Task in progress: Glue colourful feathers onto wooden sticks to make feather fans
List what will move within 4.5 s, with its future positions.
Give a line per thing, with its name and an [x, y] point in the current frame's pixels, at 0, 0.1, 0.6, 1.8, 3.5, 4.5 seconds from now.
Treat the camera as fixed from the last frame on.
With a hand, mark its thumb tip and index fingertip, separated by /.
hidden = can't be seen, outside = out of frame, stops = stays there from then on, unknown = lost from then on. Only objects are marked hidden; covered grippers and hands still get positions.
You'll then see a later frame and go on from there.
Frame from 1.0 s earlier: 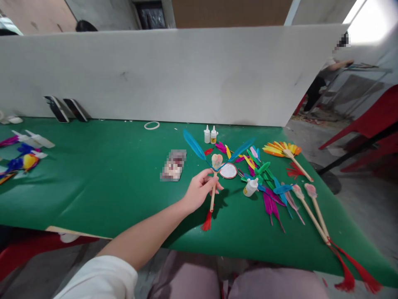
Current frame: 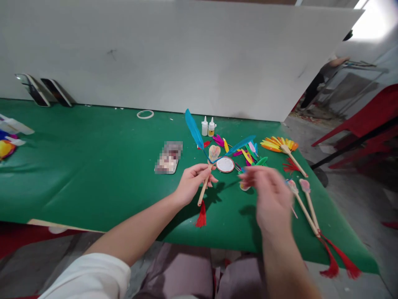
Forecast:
wooden fan stick with blue feathers and red tassel: [208, 174] [207, 175] [215, 182] [214, 184] [210, 205] [210, 205]
white glue bottle: [244, 185] [244, 185] [244, 185] [244, 185] [244, 185] [353, 179]
left hand: [212, 169]/[214, 169] [211, 168]/[213, 171] [224, 189]/[217, 183] [215, 174]/[211, 176] [216, 180]/[210, 184] [250, 173]/[251, 174]
right hand: [251, 175]/[243, 168] [230, 173]/[223, 170] [217, 176]/[217, 178] [214, 177]/[212, 180] [361, 200]/[330, 203] [320, 168]/[320, 169]

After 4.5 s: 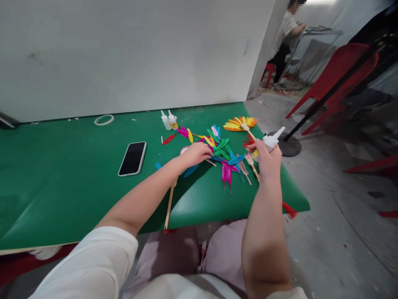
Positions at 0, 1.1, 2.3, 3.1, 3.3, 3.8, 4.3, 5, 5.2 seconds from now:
wooden fan stick with blue feathers and red tassel: [172, 194] [172, 194] [172, 194] [171, 196] [172, 196] [150, 170] [184, 169] [189, 173] [189, 173]
white glue bottle: [269, 144] [237, 148] [262, 146] [238, 150] [235, 149] [245, 149] [230, 151] [228, 148] [225, 148]
blue feather: hidden [210, 143] [231, 138] hidden hidden hidden hidden [216, 143] [214, 142]
left hand: [210, 157]/[212, 158] [210, 153]/[210, 137] [202, 144]/[199, 149] [191, 176]/[177, 182] [181, 188]/[169, 197] [148, 166]/[156, 169] [187, 159]/[188, 168] [189, 165]/[194, 172] [190, 166]/[194, 173]
right hand: [255, 139]/[258, 140] [226, 154]/[231, 153] [249, 148]/[254, 147] [226, 156]/[231, 154] [224, 155]/[228, 154] [236, 154]/[240, 154] [233, 154]/[231, 153] [210, 146]/[220, 148] [208, 148]/[217, 149]

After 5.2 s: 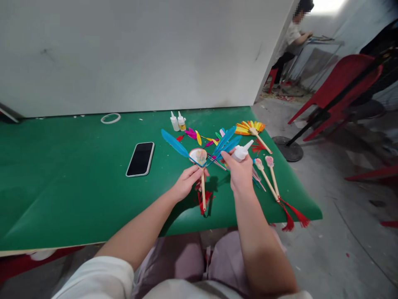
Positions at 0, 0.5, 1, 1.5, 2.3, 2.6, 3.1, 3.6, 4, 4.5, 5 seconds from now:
wooden fan stick with blue feathers and red tassel: [203, 176] [204, 177] [204, 178] [204, 179] [204, 177] [190, 166] [194, 168] [196, 169] [203, 185] [205, 191] [204, 193]
white glue bottle: [241, 153] [245, 152] [243, 152] [245, 153] [256, 151] [304, 155] [252, 164] [260, 160] [274, 156] [236, 155] [231, 157]
blue feather: [230, 146] [230, 145] [230, 145] [232, 145] [243, 143] [289, 146] [242, 156] [247, 159] [260, 145] [224, 148] [217, 152]
left hand: [204, 169]/[207, 176] [205, 170]/[208, 177] [205, 171]/[208, 178] [206, 172]/[209, 179] [204, 169]/[207, 177] [188, 157]/[193, 163] [192, 160]/[197, 166] [195, 162]/[199, 169] [210, 177]/[203, 188] [216, 184]/[205, 197] [216, 186]/[205, 200]
right hand: [223, 151]/[232, 153] [225, 151]/[234, 153] [225, 151]/[233, 153] [227, 150]/[235, 152] [239, 147]/[247, 150] [278, 150]/[287, 153] [250, 172]/[252, 167] [249, 166]/[254, 165] [247, 154]/[259, 155] [218, 158]/[227, 158] [215, 162]/[224, 160]

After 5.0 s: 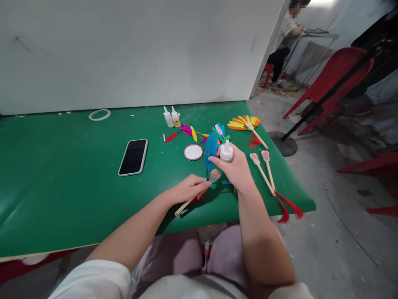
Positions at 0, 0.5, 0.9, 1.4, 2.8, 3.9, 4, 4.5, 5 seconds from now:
wooden fan stick with blue feathers and red tassel: [200, 190] [192, 176] [165, 157] [173, 160] [178, 162] [178, 164] [178, 164] [181, 167] [188, 174]
white glue bottle: [226, 152] [268, 141] [249, 139] [235, 136] stops
blue feather: [213, 147] [186, 135] [135, 126] [150, 129] [158, 131] [160, 131] [160, 131] [170, 132] [187, 135]
green feather: hidden hidden hidden [194, 144] [194, 144] [206, 159] [202, 158] [212, 134] [188, 127]
left hand: [212, 182]/[201, 197] [199, 166]/[192, 183] [165, 142]/[168, 161] [174, 147]/[176, 164] [179, 150]/[179, 165] [180, 151]/[180, 166] [181, 151]/[180, 166] [187, 154]/[185, 170] [195, 162]/[191, 178]
right hand: [211, 158]/[219, 156] [247, 139]/[251, 142] [239, 144]/[247, 144] [247, 151]/[262, 143] [235, 143]/[245, 135] [211, 171]/[213, 171] [211, 168]/[215, 171] [217, 147]/[224, 146] [192, 139]/[199, 133]

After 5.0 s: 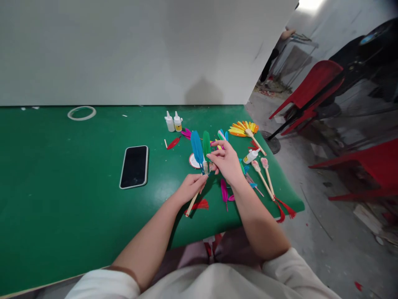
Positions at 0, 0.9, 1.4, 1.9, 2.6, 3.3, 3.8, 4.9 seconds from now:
wooden fan stick with blue feathers and red tassel: [200, 186] [184, 174] [187, 176] [188, 176] [189, 176] [192, 177] [200, 188] [203, 189]
blue feather: [198, 146] [154, 147] [158, 146] [161, 146] [165, 145] [171, 144] [197, 147] [195, 150]
green feather: [206, 144] [238, 150] [238, 157] [238, 157] hidden hidden hidden hidden
green feather: hidden hidden hidden [248, 153] [233, 156] [231, 131] [208, 140] [201, 146]
left hand: [207, 175]/[202, 190] [181, 159]/[186, 174] [185, 159]/[188, 175] [187, 160]/[190, 175] [190, 160]/[191, 176] [194, 162]/[194, 177] [209, 174]/[204, 189] [212, 180]/[205, 191]
right hand: [207, 154]/[212, 146] [242, 159]/[244, 156] [236, 169]/[234, 167] [250, 157]/[246, 160] [237, 161]/[234, 158] [229, 141]/[228, 144] [208, 154]/[209, 157] [205, 160]/[206, 163]

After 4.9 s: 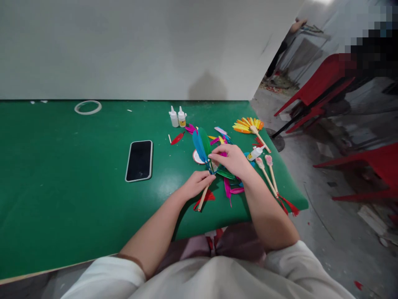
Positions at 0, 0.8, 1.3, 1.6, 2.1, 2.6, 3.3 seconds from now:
blue feather: [200, 145] [194, 142] [189, 142] [192, 140] [191, 140] [192, 140] [195, 141]
green feather: [206, 141] [236, 131] [236, 146] [234, 147] [226, 147] [229, 148] [235, 150]
left hand: [215, 176]/[209, 186] [211, 169]/[207, 181] stops
right hand: [210, 155]/[210, 159] [225, 145]/[228, 149] [225, 153]/[226, 160] [223, 156]/[223, 161] [225, 156]/[231, 159] [219, 157]/[220, 158] [225, 154]/[227, 153]

